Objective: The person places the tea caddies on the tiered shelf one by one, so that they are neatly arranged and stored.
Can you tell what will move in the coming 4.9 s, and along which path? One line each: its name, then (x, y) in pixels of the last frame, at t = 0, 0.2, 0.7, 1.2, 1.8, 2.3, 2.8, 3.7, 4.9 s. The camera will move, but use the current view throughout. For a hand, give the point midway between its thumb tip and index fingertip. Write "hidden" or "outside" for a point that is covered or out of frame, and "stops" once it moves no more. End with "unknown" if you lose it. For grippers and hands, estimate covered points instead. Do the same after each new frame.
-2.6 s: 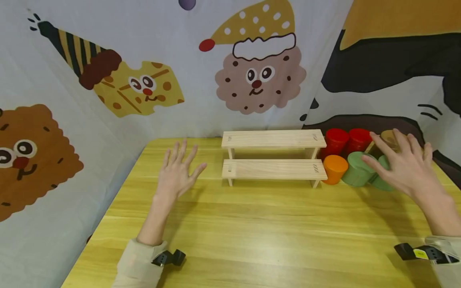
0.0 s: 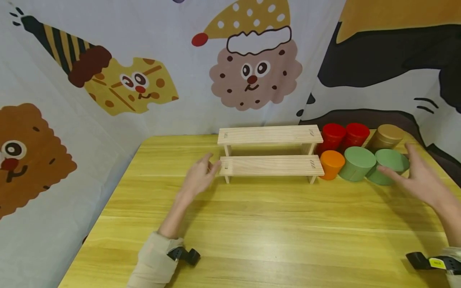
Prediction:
green tea caddy: (387, 166) (387, 166) (386, 166) (386, 166) (388, 167) (395, 161) (403, 152) (385, 153) (353, 155)
right hand: (398, 153) (397, 154) (393, 161) (396, 163) (396, 163) (406, 157) (410, 148) (392, 148) (362, 150)

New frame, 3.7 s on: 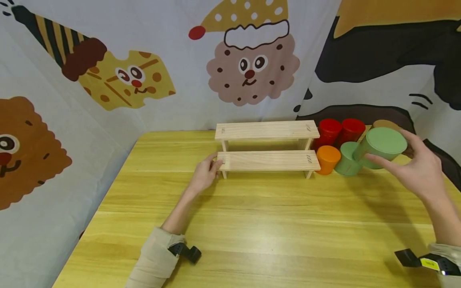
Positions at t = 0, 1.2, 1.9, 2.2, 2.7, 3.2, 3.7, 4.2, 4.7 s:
green tea caddy: (380, 148) (351, 149) (332, 150) (324, 150) (314, 149) (301, 147) (280, 147) (258, 152) (248, 150)
right hand: (387, 143) (358, 145) (338, 145) (330, 146) (319, 144) (303, 143) (282, 144) (257, 149) (247, 146)

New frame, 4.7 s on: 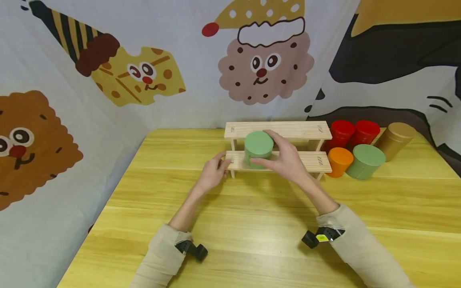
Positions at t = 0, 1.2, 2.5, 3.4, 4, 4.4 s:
green tea caddy: (258, 150) (248, 152) stops
right hand: (258, 146) (250, 146) (278, 139) (310, 136) (344, 138) (366, 141)

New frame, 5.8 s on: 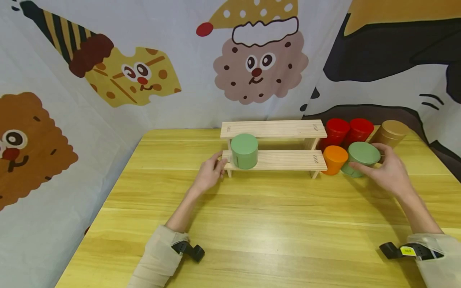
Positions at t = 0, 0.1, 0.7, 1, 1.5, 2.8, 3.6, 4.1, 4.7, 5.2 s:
green tea caddy: (361, 159) (361, 158) (372, 148) (373, 145) (359, 145) (307, 144) (288, 142) (279, 146) (276, 150) (276, 151)
right hand: (367, 154) (368, 152) (379, 142) (379, 139) (364, 139) (312, 137) (290, 136) (281, 139) (278, 144) (277, 146)

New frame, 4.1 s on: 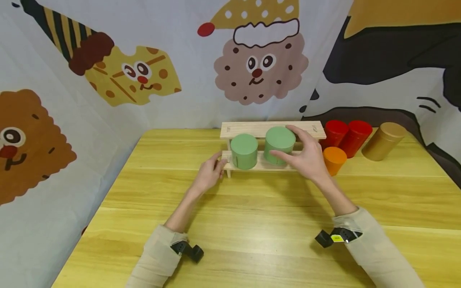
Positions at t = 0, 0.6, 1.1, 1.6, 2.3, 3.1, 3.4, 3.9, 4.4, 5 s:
right hand: (281, 139) (278, 145) (277, 146) (280, 143) (296, 142) (317, 146) (325, 147) (336, 150) (336, 155) (335, 156)

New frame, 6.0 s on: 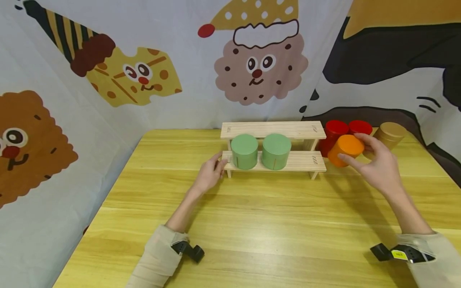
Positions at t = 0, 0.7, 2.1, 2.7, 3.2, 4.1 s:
orange tea caddy: (345, 150) (336, 150) (309, 152) stops
right hand: (351, 146) (341, 147) (311, 146) (308, 146) (312, 146) (336, 143)

